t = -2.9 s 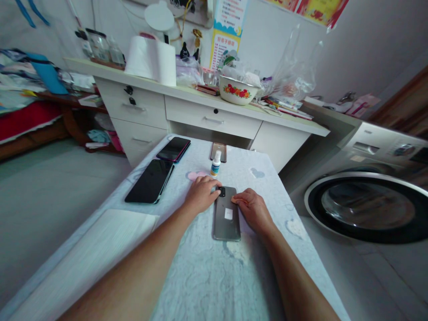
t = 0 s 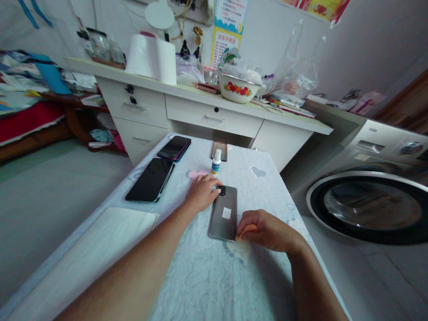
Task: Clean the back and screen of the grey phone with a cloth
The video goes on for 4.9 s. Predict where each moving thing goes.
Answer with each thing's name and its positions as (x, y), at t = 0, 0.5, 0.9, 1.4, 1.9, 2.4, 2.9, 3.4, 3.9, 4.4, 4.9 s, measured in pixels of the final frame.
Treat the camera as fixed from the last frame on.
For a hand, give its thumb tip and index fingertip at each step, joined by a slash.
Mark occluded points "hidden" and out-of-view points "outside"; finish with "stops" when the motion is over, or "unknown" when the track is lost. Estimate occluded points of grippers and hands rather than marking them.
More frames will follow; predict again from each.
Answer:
small orange cloth: (239, 237) (230, 228) (229, 205) (223, 200) (227, 204) (225, 212) (222, 213) (217, 216) (216, 238) (222, 221) (216, 231)
left hand: (219, 190)/(222, 186) (219, 194)/(223, 186) (216, 199)/(224, 187) (219, 205)/(225, 186) (221, 205)/(226, 186) (220, 204)/(226, 187) (221, 201)/(226, 188) stops
right hand: (244, 239)/(238, 242) (236, 227)/(228, 233) (234, 204)/(226, 207) (227, 199)/(220, 199) (232, 203)/(225, 205) (229, 211)/(222, 215) (228, 212)/(220, 216) (222, 215)/(215, 220) (226, 236)/(215, 245) (228, 220)/(219, 224) (223, 229)/(214, 237)

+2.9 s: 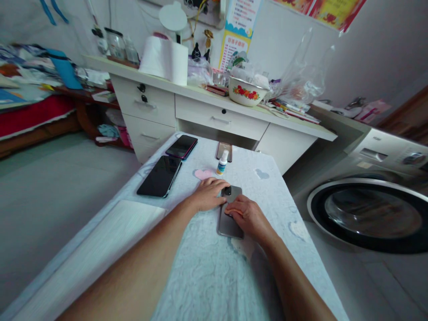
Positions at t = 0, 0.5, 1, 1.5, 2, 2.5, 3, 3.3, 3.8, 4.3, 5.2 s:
small orange cloth: (227, 211) (223, 214) (222, 235) (227, 220) (221, 228) (231, 239) (242, 237) (242, 221) (233, 214) (241, 227) (229, 219)
right hand: (233, 211)/(225, 214) (228, 214)/(221, 218) (231, 233)/(221, 241) (232, 218)/(224, 222) (228, 227)/(220, 234) (239, 236)/(231, 245) (251, 234)/(242, 241) (249, 220)/(241, 226) (237, 214)/(230, 216) (250, 226)/(239, 231) (236, 219)/(226, 223)

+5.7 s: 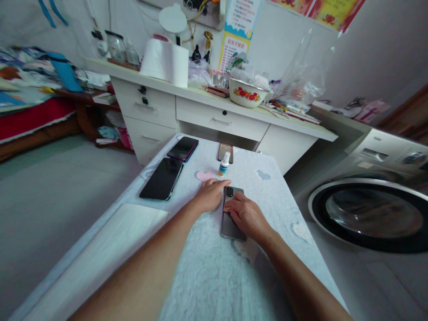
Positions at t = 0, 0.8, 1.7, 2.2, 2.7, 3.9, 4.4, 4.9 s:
small orange cloth: (227, 210) (227, 194) (236, 187) (242, 190) (241, 207) (246, 215) (245, 208) (247, 208)
left hand: (220, 193)/(230, 183) (224, 202)/(229, 178) (226, 204)/(227, 175) (226, 203)/(231, 191) (230, 201)/(234, 199) (223, 204)/(228, 200) (230, 209)/(230, 208) (228, 209)/(228, 209)
right hand: (230, 209)/(224, 212) (228, 193)/(224, 195) (237, 186)/(234, 188) (243, 188)/(240, 191) (244, 205)/(240, 208) (250, 214)/(244, 217) (247, 208)/(245, 210) (246, 206)/(247, 211)

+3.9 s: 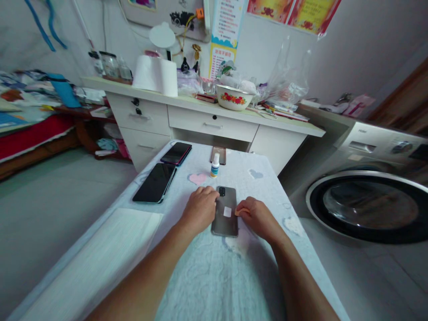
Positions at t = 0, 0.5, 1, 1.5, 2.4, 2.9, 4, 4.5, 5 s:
grey phone with white sticker: (225, 211) (226, 212) (226, 211) (225, 207) (213, 204) (220, 212) (219, 214) (221, 216) (222, 216)
small orange cloth: (237, 213) (236, 207) (238, 206) (237, 200) (234, 201) (231, 205) (229, 209) (231, 209) (232, 218)
left hand: (215, 203)/(220, 200) (221, 209)/(222, 208) (219, 208)/(220, 208) (225, 204)/(220, 206) (212, 199)/(214, 195) (211, 210)/(214, 195) (207, 207)/(210, 200) (209, 206)/(211, 201) (212, 201)/(212, 199)
right hand: (242, 212)/(236, 215) (238, 206)/(237, 209) (237, 204)/(238, 209) (240, 199)/(242, 202) (234, 200)/(234, 202) (235, 206)/(230, 205) (234, 211)/(226, 210) (235, 209)/(229, 209) (239, 219)/(230, 221)

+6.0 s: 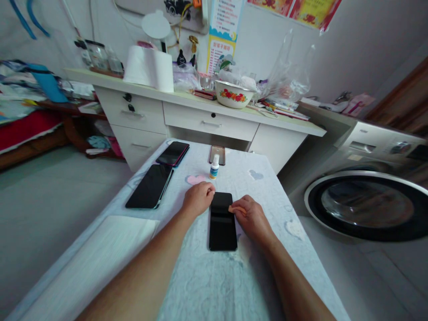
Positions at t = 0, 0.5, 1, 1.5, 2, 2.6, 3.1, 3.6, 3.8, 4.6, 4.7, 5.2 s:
small orange cloth: (231, 210) (232, 209) (229, 222) (229, 203) (226, 193) (227, 194) (216, 193) (217, 193) (217, 193) (218, 193) (216, 193) (223, 194)
left hand: (212, 191)/(214, 193) (212, 192)/(215, 193) (212, 191)/(215, 192) (211, 190)/(215, 192) (211, 189)/(215, 190) (211, 192)/(215, 190) (207, 189)/(215, 184) (207, 189)/(214, 183) (207, 190)/(215, 184) (209, 188)/(216, 188) stops
right hand: (235, 210)/(230, 209) (233, 210)/(229, 209) (234, 220)/(227, 225) (231, 202)/(228, 204) (226, 192)/(225, 195) (228, 192)/(225, 194) (217, 193)/(214, 194) (219, 193)/(215, 194) (218, 193)/(215, 194) (220, 193)/(216, 195) (216, 193)/(212, 193) (225, 194)/(220, 196)

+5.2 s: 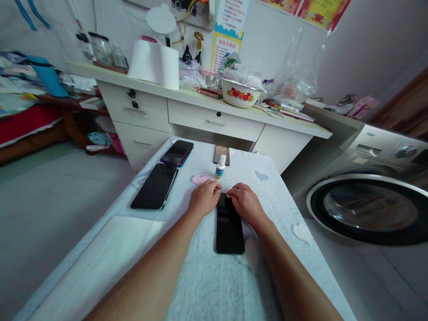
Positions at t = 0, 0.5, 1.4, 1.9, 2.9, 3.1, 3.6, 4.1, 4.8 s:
small orange cloth: (229, 195) (236, 197) (237, 199) (236, 201) (236, 202) (236, 202) (236, 196) (231, 213) (233, 196)
right hand: (231, 195)/(226, 197) (240, 196)/(234, 197) (240, 197)/(236, 200) (238, 200)/(238, 201) (238, 201)/(236, 204) (238, 201)/(236, 204) (238, 195)/(235, 197) (235, 212)/(233, 216) (235, 196)/(233, 198)

